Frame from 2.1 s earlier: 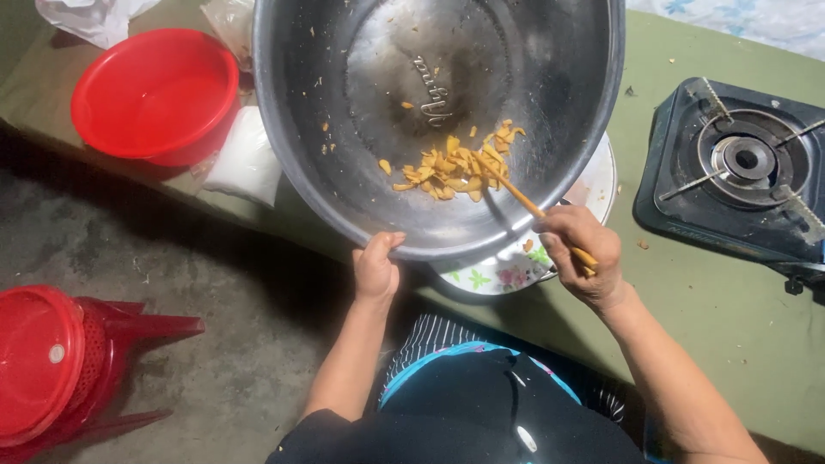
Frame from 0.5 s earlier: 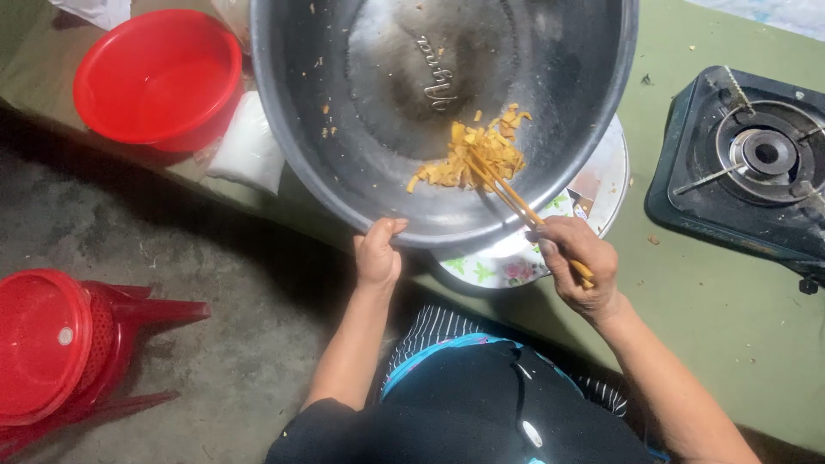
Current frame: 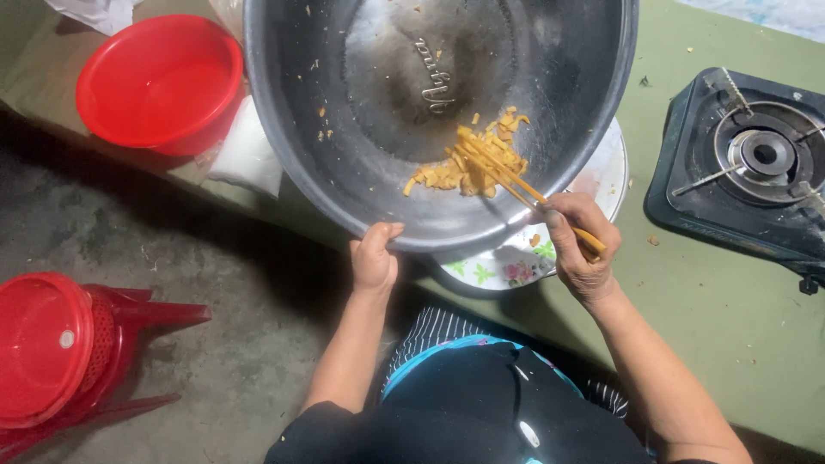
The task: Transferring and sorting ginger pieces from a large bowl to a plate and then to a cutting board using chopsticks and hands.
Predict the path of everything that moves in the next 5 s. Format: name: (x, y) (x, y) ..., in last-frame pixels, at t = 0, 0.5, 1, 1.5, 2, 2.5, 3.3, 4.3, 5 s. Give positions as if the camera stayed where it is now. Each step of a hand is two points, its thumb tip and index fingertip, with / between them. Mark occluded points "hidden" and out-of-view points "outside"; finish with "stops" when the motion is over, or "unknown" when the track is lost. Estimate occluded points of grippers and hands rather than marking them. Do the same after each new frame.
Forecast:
large steel bowl: (440, 80) (435, 78) (426, 79) (411, 84) (324, 92) (443, 107) (424, 101) (452, 100) (441, 100)
pair of wooden chopsticks: (531, 196) (544, 179) (572, 181) (578, 190) (571, 180) (576, 199) (612, 243) (553, 215) (617, 239)
pile of ginger slices: (472, 162) (471, 165) (468, 169) (457, 171) (422, 139) (464, 178) (448, 170) (489, 186) (509, 219)
left hand: (402, 231)/(395, 225) (398, 235)/(389, 225) (392, 237)/(383, 225) (382, 232)/(372, 223) (318, 209)/(328, 202) (371, 224)/(380, 220) (365, 220)/(374, 213) (386, 229)/(374, 210) (374, 220)/(373, 221)
right hand: (550, 213)/(543, 208) (572, 192)/(563, 192) (601, 188)/(587, 189) (622, 187)/(605, 190) (631, 195)/(606, 186) (624, 200)/(607, 202) (646, 234)/(633, 243) (587, 215)/(573, 214) (657, 227)/(638, 238)

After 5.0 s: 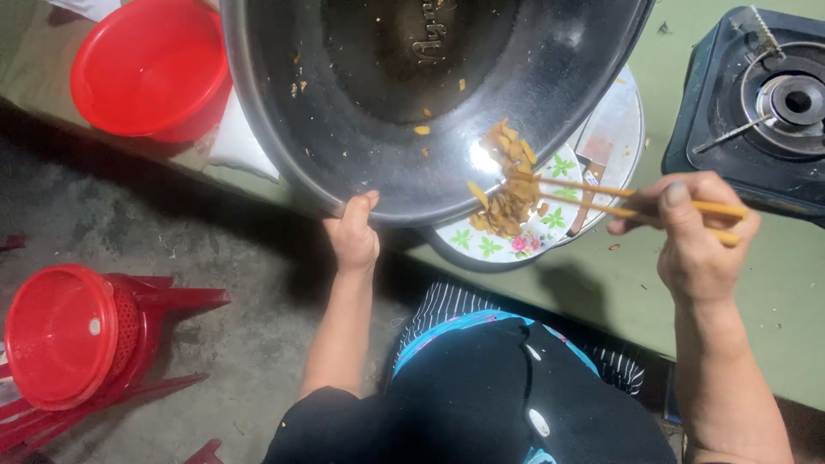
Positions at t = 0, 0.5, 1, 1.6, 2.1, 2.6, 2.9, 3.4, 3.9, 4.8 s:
large steel bowl: (432, 62) (443, 57) (429, 58) (432, 58) (427, 53) (465, 56) (459, 53) (457, 55) (445, 54) (436, 55)
pair of wooden chopsticks: (625, 202) (573, 133) (608, 187) (605, 185) (606, 163) (563, 163) (570, 172) (572, 187) (587, 180) (559, 189)
pile of ginger slices: (509, 187) (514, 201) (513, 197) (516, 199) (525, 206) stops
left hand: (370, 196)/(369, 197) (376, 198)/(369, 193) (366, 196)/(360, 190) (366, 196)/(368, 196) (367, 194)/(373, 188) (400, 204)/(383, 180) (398, 206)/(383, 182) (388, 193)/(395, 188) (385, 191)/(392, 184) (390, 202)/(372, 179)
right hand: (669, 187)/(649, 200) (625, 131)/(613, 138) (646, 183)/(640, 195) (639, 183)/(634, 193) (676, 161)/(657, 167) (620, 155)/(605, 164) (636, 165)/(614, 172) (622, 177)/(612, 187) (635, 170)/(623, 178) (607, 174)/(591, 181)

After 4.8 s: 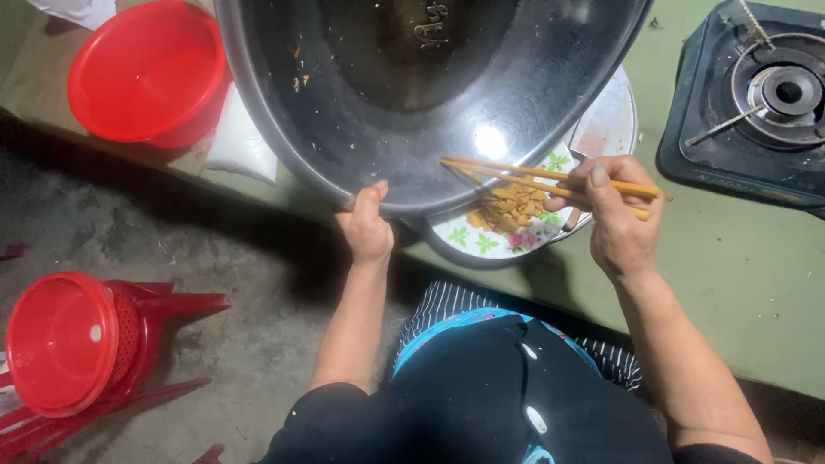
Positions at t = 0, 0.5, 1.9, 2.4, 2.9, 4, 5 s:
large steel bowl: (428, 54) (407, 54) (680, 3) outside outside (726, 79) (726, 79)
pair of wooden chopsticks: (552, 183) (601, 206) (627, 258) (613, 252) (610, 249) (614, 250) (617, 208)
pile of ginger slices: (511, 206) (511, 206) (511, 206) (511, 206) (511, 206) (511, 206) (484, 165)
left hand: (386, 202)/(367, 178) (365, 192)/(373, 186) (495, 77)/(490, 69) (696, 89)/(695, 96) (751, 94)/(699, 85) (615, 42)/(587, 34) (450, 206)/(431, 172)
right hand: (598, 167)/(583, 175) (653, 188)/(637, 201) (720, 245)/(684, 252) (697, 247)/(664, 251) (694, 247)/(664, 250) (697, 248)/(666, 250) (667, 190)/(645, 202)

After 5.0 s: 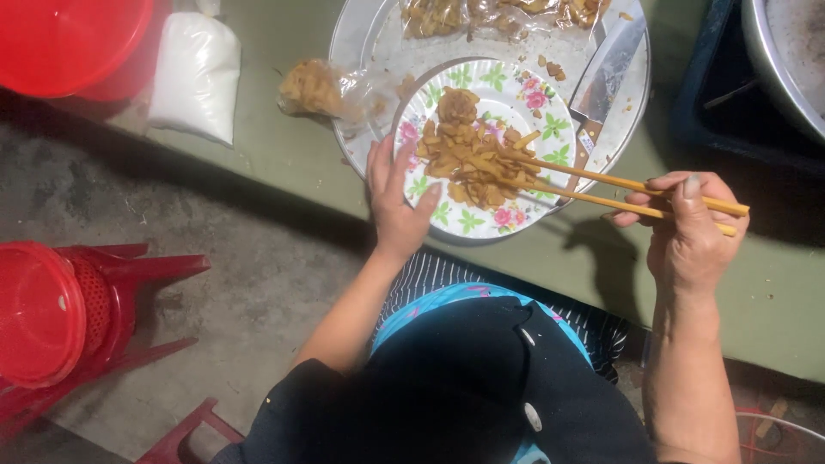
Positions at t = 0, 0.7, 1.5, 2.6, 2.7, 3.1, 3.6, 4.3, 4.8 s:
pair of wooden chopsticks: (625, 195) (648, 198) (633, 162) (638, 173) (631, 172) (612, 147) (572, 162) (642, 174) (624, 179)
pile of ginger slices: (474, 155) (477, 160) (477, 164) (464, 171) (466, 170) (464, 173) (459, 172) (473, 169) (468, 167)
left hand: (435, 185)/(413, 145) (454, 174)/(449, 184) (464, 174)/(462, 181) (460, 166)/(436, 125) (468, 180)/(446, 135) (465, 179)/(462, 179) (435, 183)/(422, 150) (458, 181)/(452, 152) (465, 193)/(439, 145)
right hand: (688, 178)/(658, 188) (717, 184)/(688, 187) (712, 140)/(678, 151) (692, 146)/(666, 150) (683, 143)/(657, 153) (693, 110)/(652, 131) (622, 135)/(599, 145) (719, 146)/(688, 156) (690, 151)/(656, 168)

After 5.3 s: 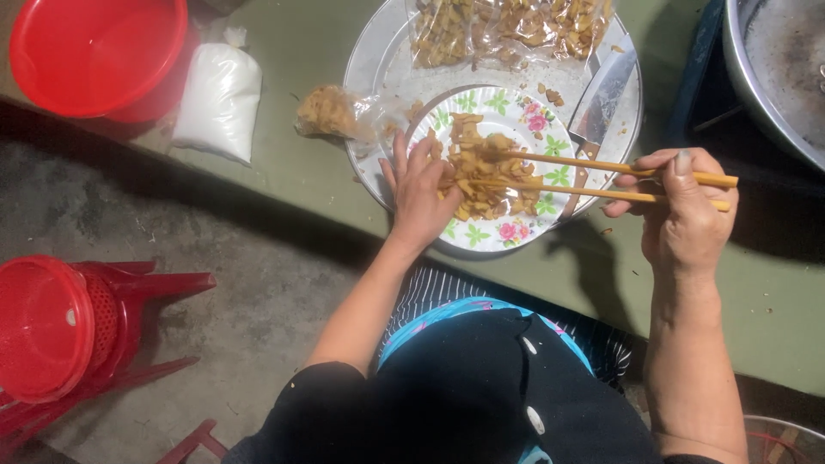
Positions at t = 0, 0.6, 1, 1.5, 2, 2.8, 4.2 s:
pair of wooden chopsticks: (612, 180) (583, 186) (634, 188) (603, 190) (598, 166) (608, 170) (568, 201)
left hand: (452, 189)/(447, 191) (449, 195)/(451, 193) (463, 189)/(456, 185) (447, 196)/(442, 201) (443, 187)/(439, 182) (442, 169)/(444, 161) (344, 450)/(262, 452)
right hand: (677, 154)/(645, 165) (629, 160)/(601, 174) (703, 160)/(669, 173) (665, 162)/(634, 180) (655, 145)/(631, 153) (650, 156)/(630, 159) (601, 207)/(583, 203)

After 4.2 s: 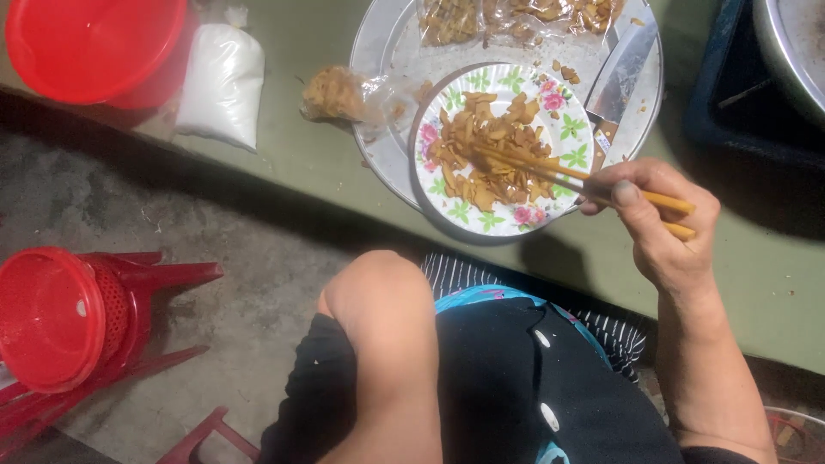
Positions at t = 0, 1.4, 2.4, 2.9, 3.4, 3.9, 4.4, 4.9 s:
pair of wooden chopsticks: (583, 183) (651, 178) (595, 182) (596, 173) (586, 177) (552, 183) (624, 199) (632, 179)
left hand: (359, 442)/(275, 445) (372, 228)/(317, 165) (474, 202)/(470, 206) (461, 197)/(455, 186) (455, 197)/(436, 164) (455, 197)/(433, 160) stops
right hand: (618, 187)/(598, 184) (709, 172)/(689, 170) (632, 185)/(607, 179) (639, 173)/(621, 170) (617, 179)/(596, 179) (580, 192)/(562, 190) (655, 201)/(633, 196) (670, 183)/(654, 180)

